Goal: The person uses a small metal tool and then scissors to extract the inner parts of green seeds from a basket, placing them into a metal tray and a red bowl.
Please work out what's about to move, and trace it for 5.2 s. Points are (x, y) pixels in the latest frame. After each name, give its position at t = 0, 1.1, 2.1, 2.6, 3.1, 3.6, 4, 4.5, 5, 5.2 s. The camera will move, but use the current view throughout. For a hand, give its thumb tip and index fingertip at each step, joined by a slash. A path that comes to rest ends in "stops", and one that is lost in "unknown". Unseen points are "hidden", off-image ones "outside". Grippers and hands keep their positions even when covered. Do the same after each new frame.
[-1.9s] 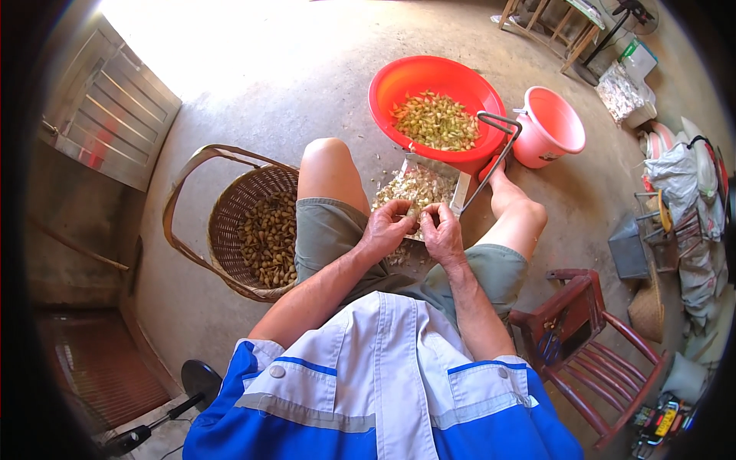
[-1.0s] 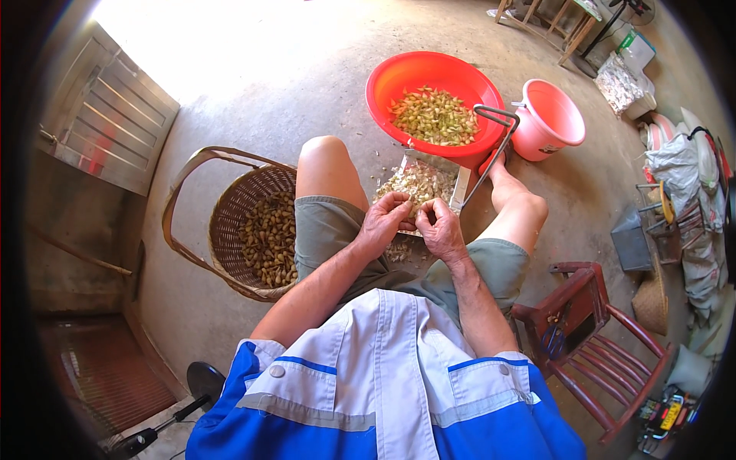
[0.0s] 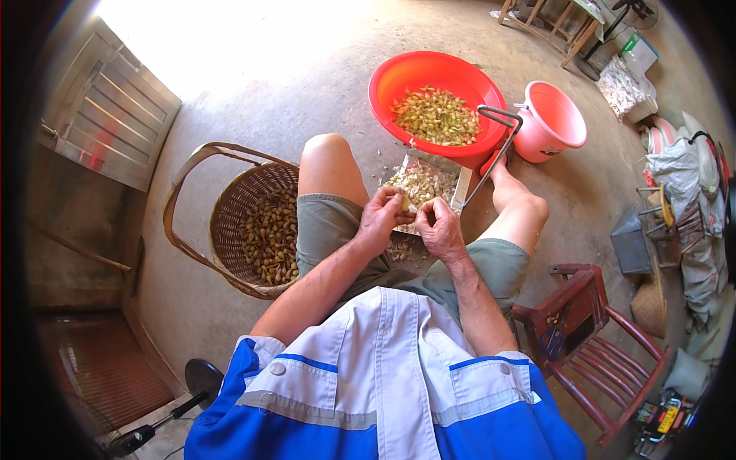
left hand: (400, 195)/(404, 191) (402, 198)/(405, 190) (409, 204)/(410, 196) (411, 208)/(414, 200) (415, 207)/(417, 199) (399, 193)/(406, 191) (400, 194)/(408, 189) (406, 200)/(409, 193) (412, 206)/(415, 197) (412, 207)/(414, 200)
right hand: (420, 213)/(426, 215) (414, 207)/(415, 204) (423, 207)/(422, 208) (422, 206)/(423, 209) (424, 205)/(427, 205) (424, 200)/(422, 204) (430, 199)/(428, 198) (423, 204)/(424, 201) (422, 208)/(422, 209) (422, 207)/(424, 208)

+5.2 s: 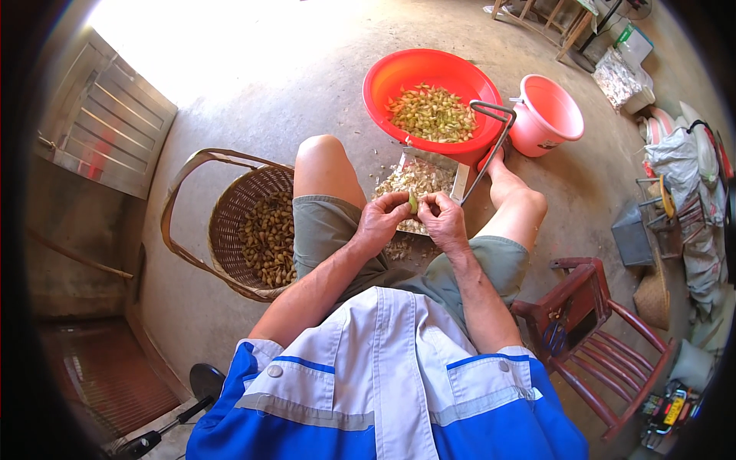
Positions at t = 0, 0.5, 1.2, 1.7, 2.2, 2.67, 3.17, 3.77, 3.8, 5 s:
right hand: (419, 205)/(421, 206) (418, 205)/(421, 207) (421, 204)/(425, 205) (420, 203)/(423, 205) (418, 202)/(419, 201) (424, 199)/(426, 201) (413, 205)/(415, 201) (419, 206)/(418, 207) (419, 205)/(418, 206) (428, 185)/(430, 182)

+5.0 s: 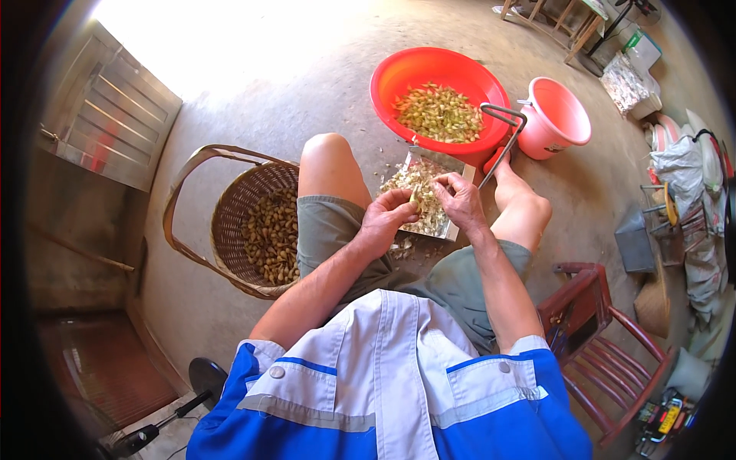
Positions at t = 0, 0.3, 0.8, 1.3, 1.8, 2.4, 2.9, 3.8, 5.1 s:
pale green bulb: (414, 199) (415, 215) (419, 214) hidden hidden hidden hidden hidden hidden
left hand: (411, 203)/(413, 195) (420, 222)/(414, 212) (418, 214)/(417, 209) (431, 114)/(423, 106) (301, 213)/(304, 211) (324, 253)/(325, 243) (319, 248)/(316, 242) (427, 189)/(425, 177) (426, 193)/(426, 187)
right hand: (435, 185)/(436, 183) (417, 205)/(422, 207) (433, 188)/(432, 187) (414, 222)/(417, 220) (413, 235)/(415, 233) (417, 249)/(414, 240) (415, 248)/(412, 235) (443, 172)/(436, 169) (438, 188)/(435, 183)

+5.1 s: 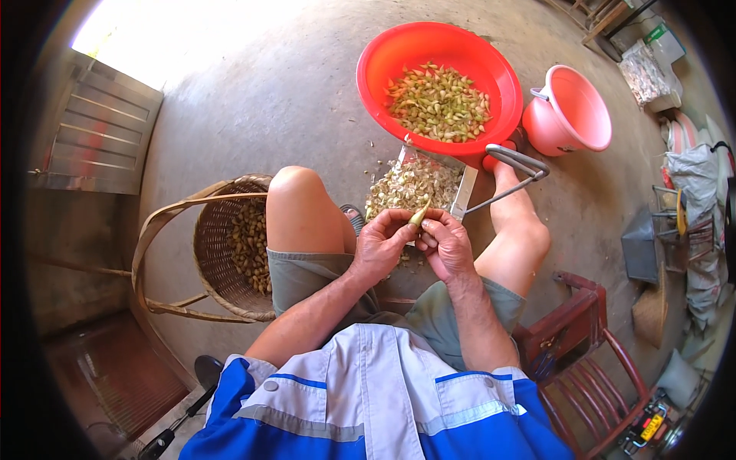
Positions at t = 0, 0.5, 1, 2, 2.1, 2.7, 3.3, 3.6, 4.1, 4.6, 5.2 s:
pale green bulb: (417, 217) (417, 216) (413, 212) (407, 212) (405, 211) (414, 218) (418, 220) (418, 221) (420, 224) (410, 217) (402, 214)
left hand: (413, 227)/(413, 218) (414, 227)/(414, 218) (410, 220)/(413, 210) (398, 212)/(403, 205) (396, 211)/(401, 204) (403, 216)/(409, 211) (417, 229)/(419, 219) (417, 229)/(418, 221) (418, 234)/(420, 226) (405, 218)/(408, 212) (397, 213)/(399, 207)

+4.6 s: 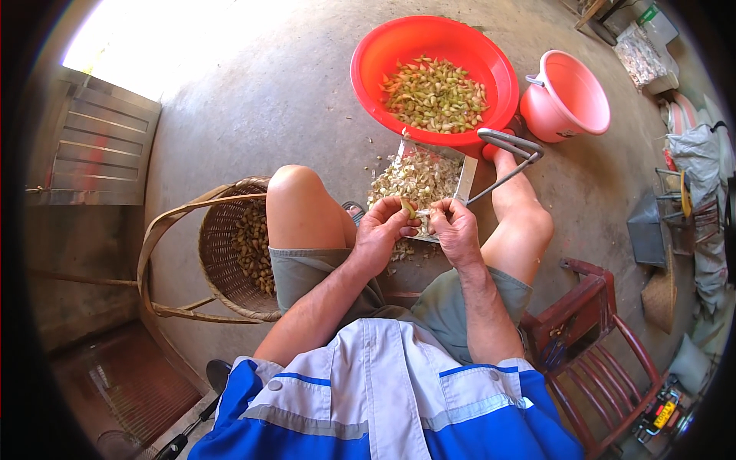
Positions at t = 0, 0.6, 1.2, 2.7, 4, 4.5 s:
left hand: (404, 210)/(407, 204) (396, 205)/(399, 200) (417, 222)/(419, 216) (402, 209)/(405, 209) (411, 229)/(410, 219) (400, 261)/(400, 258)
right hand: (432, 212)/(432, 213) (433, 214)/(434, 212) (426, 210)/(427, 211) (432, 211)/(427, 217) (423, 227)/(421, 223) (410, 261)/(419, 262)

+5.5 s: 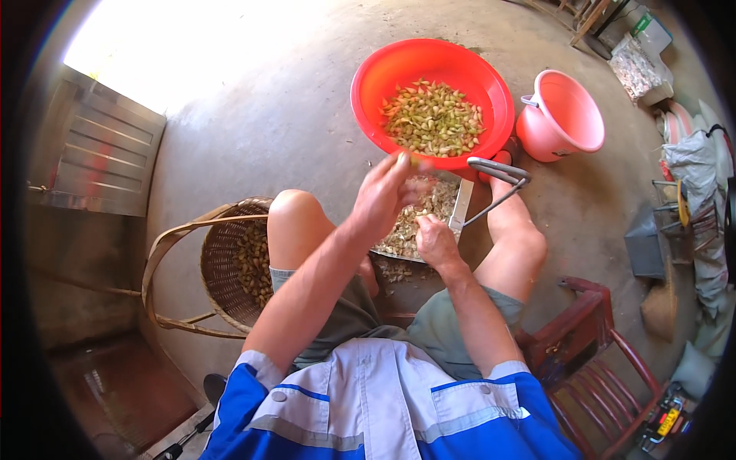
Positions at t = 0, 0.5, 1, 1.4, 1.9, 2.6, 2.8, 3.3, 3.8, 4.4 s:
brown-skinned bulb: hidden hidden hidden hidden (280, 254) (412, 225) (412, 228) (412, 228) (410, 226) (404, 226)
left hand: (403, 161)/(416, 158) (255, 216)/(254, 200) (300, 285)/(299, 284) (326, 286)/(327, 276) (281, 256)/(279, 251) (409, 232)/(408, 219) (412, 236)/(410, 226) (414, 239)/(410, 227) (414, 239)/(408, 218) (399, 224)/(399, 216)
right hand: (420, 231)/(420, 230) (407, 230)/(406, 228) (426, 231)/(428, 228) (404, 271)/(400, 257) (401, 246)/(399, 244) (426, 222)/(420, 215) (424, 223)/(421, 219) (425, 231)/(423, 220) (423, 229)/(421, 222) (419, 232)/(420, 233)

